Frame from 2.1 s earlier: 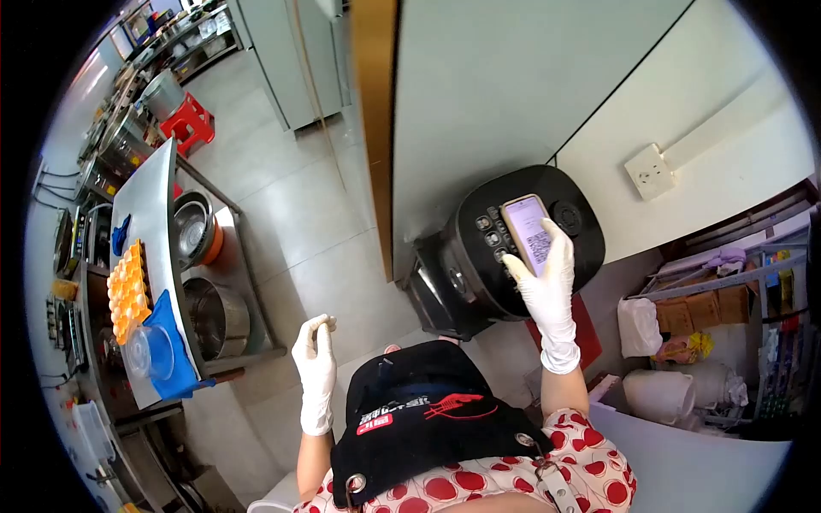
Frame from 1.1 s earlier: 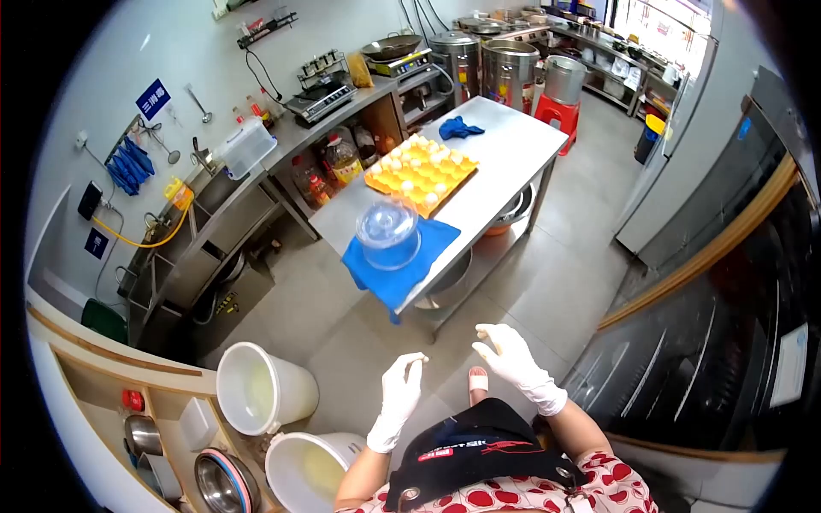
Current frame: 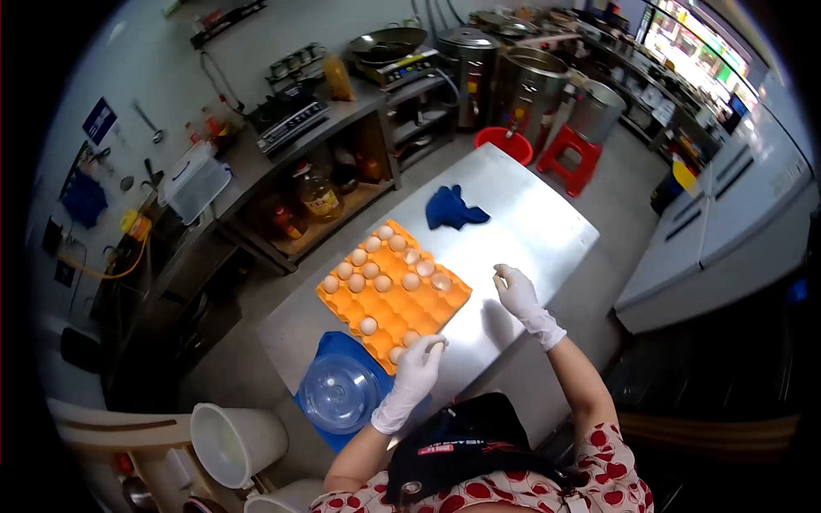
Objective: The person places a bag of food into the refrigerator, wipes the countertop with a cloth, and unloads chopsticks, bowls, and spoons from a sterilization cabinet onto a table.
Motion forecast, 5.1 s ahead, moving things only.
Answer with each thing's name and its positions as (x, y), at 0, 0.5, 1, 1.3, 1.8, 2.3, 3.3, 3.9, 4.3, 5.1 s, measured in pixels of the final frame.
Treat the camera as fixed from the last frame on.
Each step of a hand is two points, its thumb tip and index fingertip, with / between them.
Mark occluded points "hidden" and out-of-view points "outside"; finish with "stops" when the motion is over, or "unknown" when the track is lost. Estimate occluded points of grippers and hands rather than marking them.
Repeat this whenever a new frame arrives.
small dark blue cloth: (453, 209) (439, 213) (478, 217) (501, 232) (584, 194) (509, 222) (507, 260) stops
clear bag of orange-brown food: (339, 78) (339, 78) (339, 78) (339, 78) (339, 78) (339, 78) (339, 78) (339, 78) (339, 78) (324, 57)
left hand: (439, 347)/(445, 343) (445, 282)/(446, 280) (467, 197)/(473, 192) (505, 205)/(508, 210) (614, 179)/(609, 173) (543, 192)/(522, 186) (500, 102)/(484, 100) (414, 77)/(395, 76) (371, 72)/(348, 80) (325, 54)/(324, 58)
right hand: (497, 278)/(497, 270) (443, 209)/(437, 206) (485, 187)/(482, 170) (511, 215)/(511, 187) (594, 208)/(585, 208) (613, 158)/(604, 156) (541, 112)/(537, 115) (440, 87)/(437, 92) (359, 77)/(352, 75) (328, 56)/(326, 60)

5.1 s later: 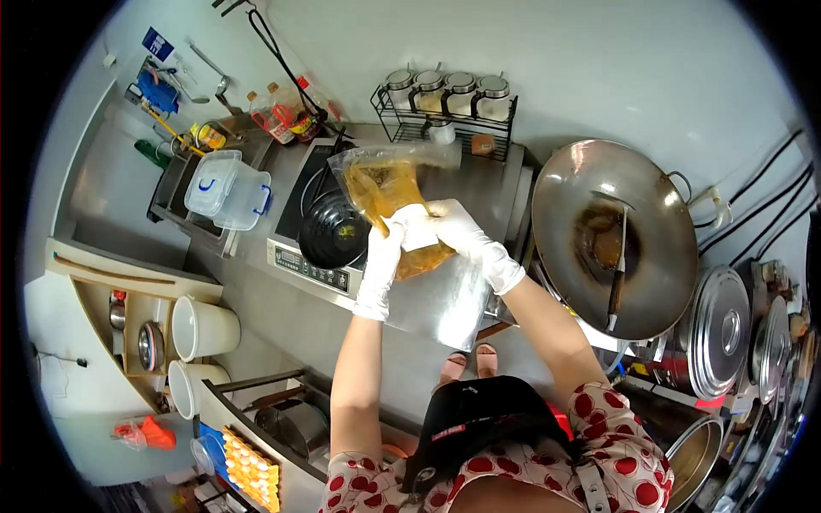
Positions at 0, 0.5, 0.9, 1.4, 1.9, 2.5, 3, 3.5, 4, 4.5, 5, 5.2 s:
clear bag of orange-brown food: (402, 215) (458, 202) (637, 391) outside outside outside outside outside outside outside outside hidden
left hand: (402, 219)/(407, 213) (475, 212)/(487, 212) (630, 426)/(650, 409) outside outside outside outside outside outside outside outside outside
right hand: (416, 220)/(411, 218) (443, 292)/(448, 220) (563, 386)/(588, 350) outside outside outside outside outside outside outside outside unknown

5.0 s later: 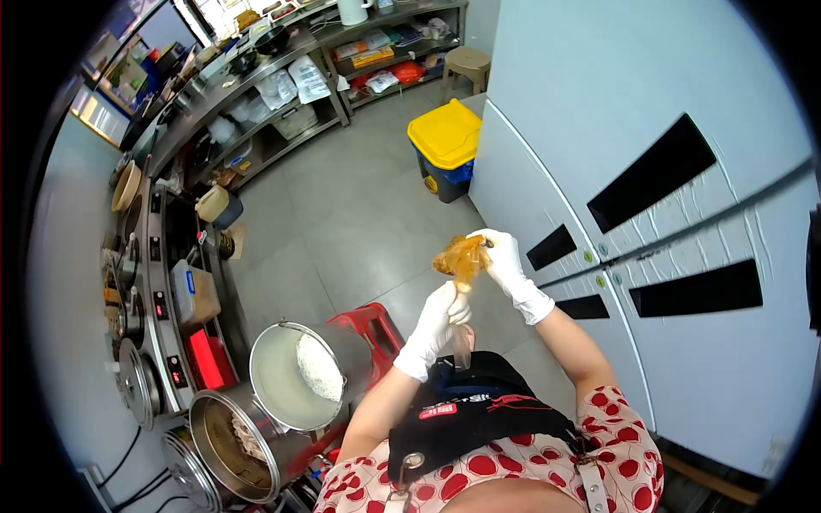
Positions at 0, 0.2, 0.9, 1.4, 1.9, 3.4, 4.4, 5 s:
clear bag of orange-brown food: (462, 258) (447, 222) (468, 169) (427, 193) (452, 191) (451, 341) (448, 204) (462, 213)
left hand: (447, 280)/(468, 287) (458, 269)/(471, 275) (455, 173)/(463, 183) (465, 196)/(460, 175) (441, 152)/(438, 148) (493, 285)/(493, 281) (439, 188)/(448, 182) (432, 194)/(440, 188)
right hand: (478, 245)/(470, 240) (460, 205)/(452, 203) (487, 160)/(478, 153) (444, 166)/(428, 156) (480, 202)/(464, 189) (496, 333)/(471, 341) (476, 230)/(479, 224) (483, 217)/(479, 216)

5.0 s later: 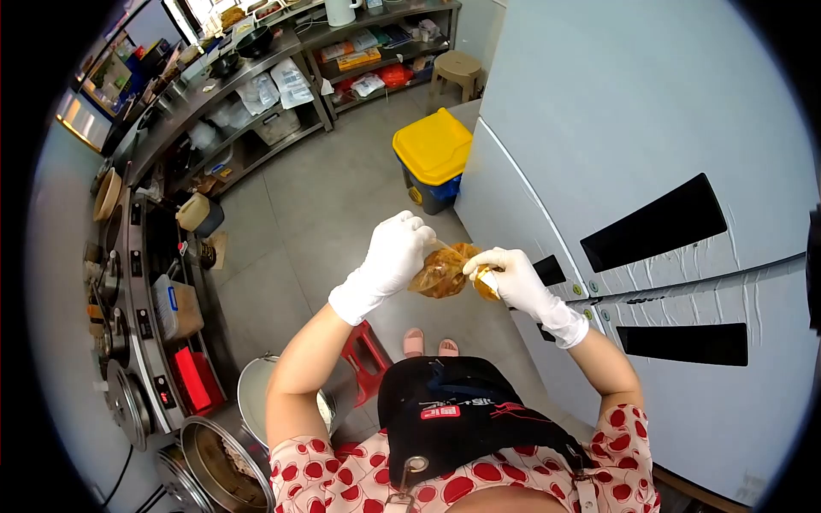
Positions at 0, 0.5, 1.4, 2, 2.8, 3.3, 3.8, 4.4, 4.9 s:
clear bag of orange-brown food: (452, 271) (456, 255) (464, 289) (481, 292) (480, 301) (483, 298) (522, 287) (508, 296) (485, 304)
left hand: (420, 248)/(429, 242) (467, 277)/(467, 275) (487, 300)/(475, 293) (490, 300)/(491, 286) (485, 308)/(492, 298) (486, 315)/(489, 294) (510, 308)/(511, 291) (497, 299)/(491, 300) (485, 293)/(476, 298)
right hand: (474, 275)/(470, 273) (483, 259)/(474, 251) (477, 300)/(479, 284) (498, 299)/(493, 291) (500, 317)/(499, 320) (500, 290)/(494, 293) (503, 307)/(503, 308) (484, 318)/(488, 294) (571, 280)/(578, 273)

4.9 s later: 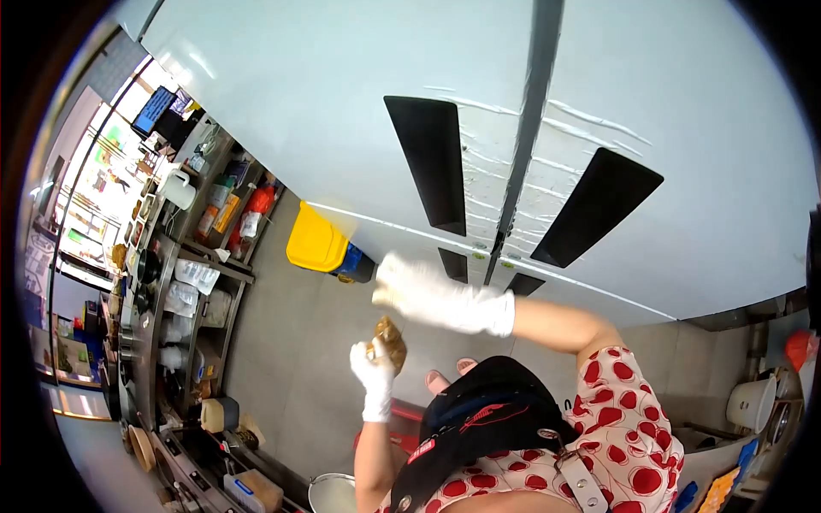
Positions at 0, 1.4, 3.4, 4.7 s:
clear bag of orange-brown food: (389, 345) (418, 339) (350, 130) (350, 130)
gray refrigerator door with black handle: (359, 109) (134, 256) (176, 210) (186, 250)
left hand: (376, 340)/(373, 349) (414, 351)/(405, 354) (167, 344)/(174, 336) (347, 388)/(348, 376)
right hand: (379, 300)/(388, 285) (374, 433)/(375, 423) (399, 263)/(406, 264) (488, 375)/(490, 368)

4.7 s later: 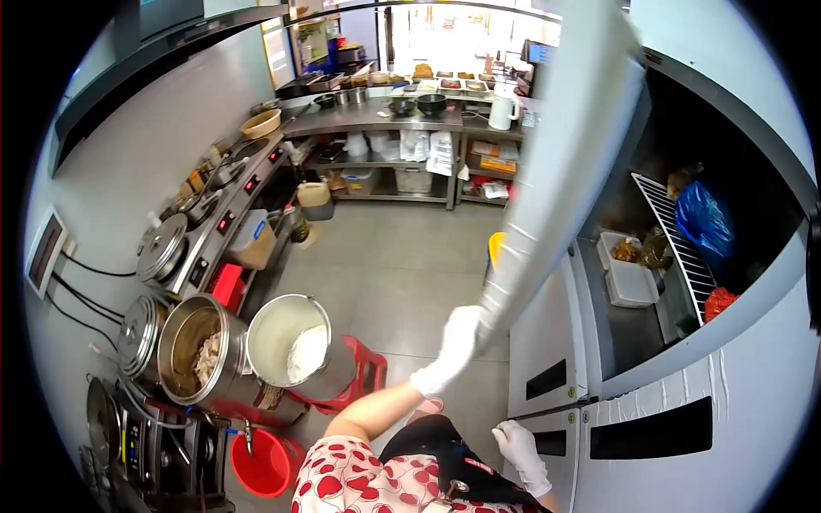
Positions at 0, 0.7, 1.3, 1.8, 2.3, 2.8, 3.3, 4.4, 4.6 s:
gray refrigerator door with black handle: (564, 167) (596, 197) stops
crumpled white tissue: (384, 114) (384, 114) (384, 114) (384, 114) (384, 114) (382, 113) (384, 114) (432, 179) (454, 202)
left hand: (474, 315)/(480, 314) (403, 285)/(413, 290) (360, 217)/(369, 220) (324, 185)/(330, 189) (311, 150)/(317, 154) (311, 152)/(316, 158) (316, 147)/(322, 148) (390, 148)/(394, 153) (407, 151)/(411, 157)
right hand: (495, 431)/(499, 431) (461, 342)/(464, 344) (445, 232)/(445, 234) (398, 158)/(397, 160) (372, 121)/(371, 122) (380, 112)/(380, 111) (382, 111)/(382, 112) (432, 175)/(433, 178) (454, 199)/(453, 201)

